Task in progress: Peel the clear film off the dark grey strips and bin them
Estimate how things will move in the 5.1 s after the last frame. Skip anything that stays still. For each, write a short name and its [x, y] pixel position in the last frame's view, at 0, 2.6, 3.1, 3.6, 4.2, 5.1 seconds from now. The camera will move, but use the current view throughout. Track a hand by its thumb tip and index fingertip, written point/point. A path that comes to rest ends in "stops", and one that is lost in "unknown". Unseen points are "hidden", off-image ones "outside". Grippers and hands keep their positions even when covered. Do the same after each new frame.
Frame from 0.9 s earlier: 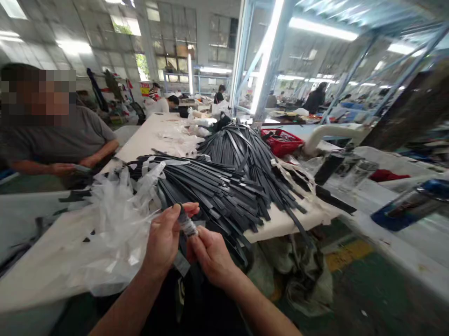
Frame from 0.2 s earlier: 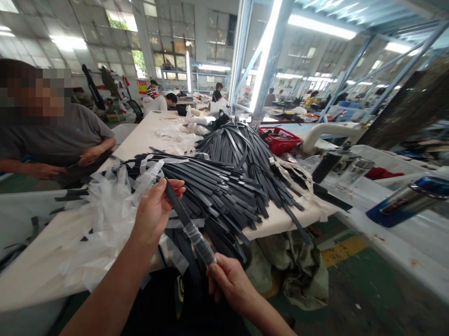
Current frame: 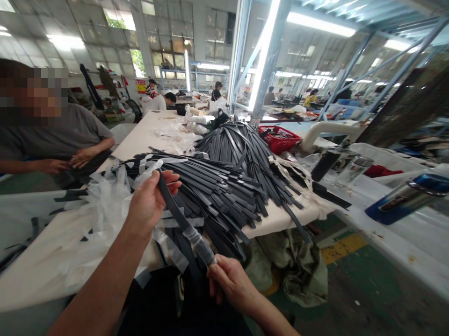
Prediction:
clear film sleeve: hidden [178, 222] [178, 222] [170, 232] [168, 243] [182, 244]
right hand: [209, 263]/[211, 279] [213, 257]/[210, 256] [187, 264]/[178, 259] [200, 234]/[194, 237] [223, 241]/[221, 231] [228, 265]/[228, 273]

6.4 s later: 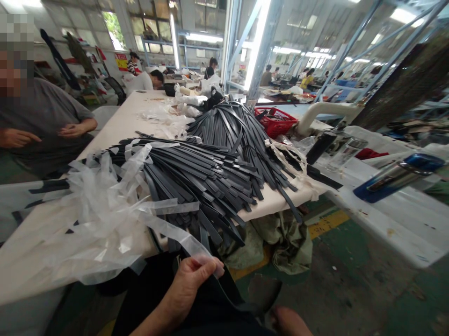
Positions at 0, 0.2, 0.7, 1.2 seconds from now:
dark grey strip: [228, 291] [223, 287] [209, 259] [213, 250]
clear film sleeve: [179, 236] [182, 242] [171, 231] [171, 228]
left hand: [215, 258]/[217, 263] [222, 270]/[223, 271] [193, 232]/[194, 235] [185, 225]/[186, 229]
right hand: [258, 310]/[260, 319] [222, 302]/[212, 301] [216, 275]/[212, 282] [225, 264]/[229, 281]

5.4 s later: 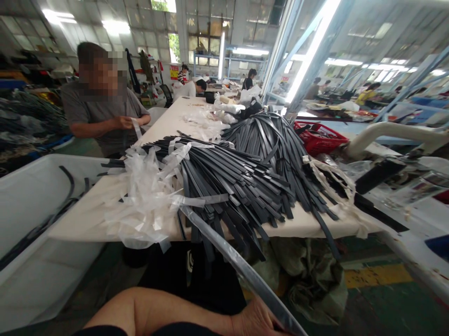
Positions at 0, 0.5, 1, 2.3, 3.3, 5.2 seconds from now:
dark grey strip: [256, 283] [320, 282] [288, 86] [250, 220] [228, 237] [247, 255]
clear film sleeve: [224, 250] [261, 219] hidden [243, 185] [228, 224] hidden
left hand: outside [322, 276]/[318, 296] unknown

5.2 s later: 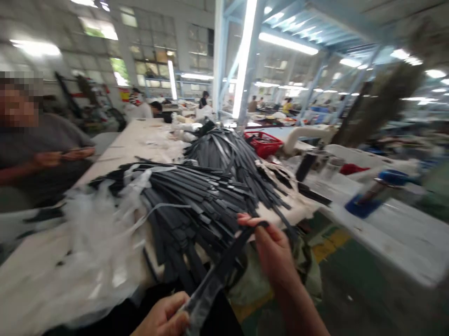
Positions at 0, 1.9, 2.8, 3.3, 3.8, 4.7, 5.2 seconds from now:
dark grey strip: hidden hidden hidden hidden [196, 266] [206, 279] [211, 301]
clear film sleeve: [167, 205] [167, 205] [160, 245] [171, 256] [162, 263] [178, 267] [166, 242]
right hand: [256, 227]/[249, 226] [207, 227]/[199, 224] [191, 263]/[180, 254] [190, 260]/[187, 242] [209, 302]/[203, 308] [234, 324]/outside unknown

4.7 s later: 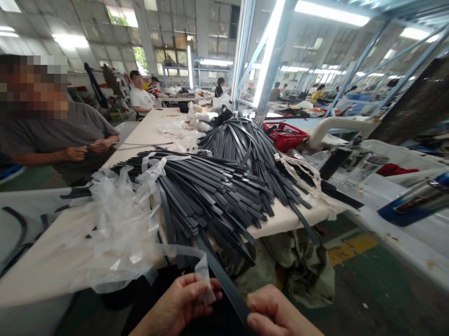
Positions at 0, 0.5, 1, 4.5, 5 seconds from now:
dark grey strip: [217, 271] [221, 292] [225, 312] outside outside
clear film sleeve: [189, 254] [179, 229] [175, 244] outside outside
left hand: [209, 282]/[214, 284] [187, 234]/[187, 232] [189, 250]/[189, 251] outside outside/[18, 326]

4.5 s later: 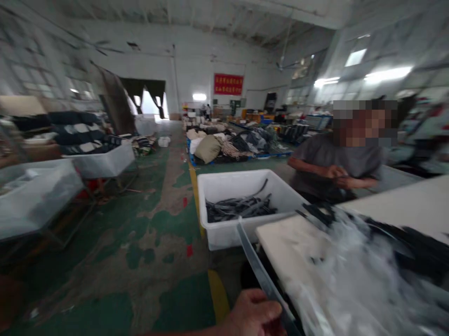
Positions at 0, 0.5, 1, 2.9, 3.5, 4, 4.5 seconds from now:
dark grey strip: [270, 289] outside outside hidden hidden hidden hidden
clear film sleeve: [251, 254] [289, 273] [432, 248] hidden hidden hidden hidden
left hand: [281, 307]/[284, 311] [304, 312]/[301, 311] [391, 241]/[422, 251] unknown

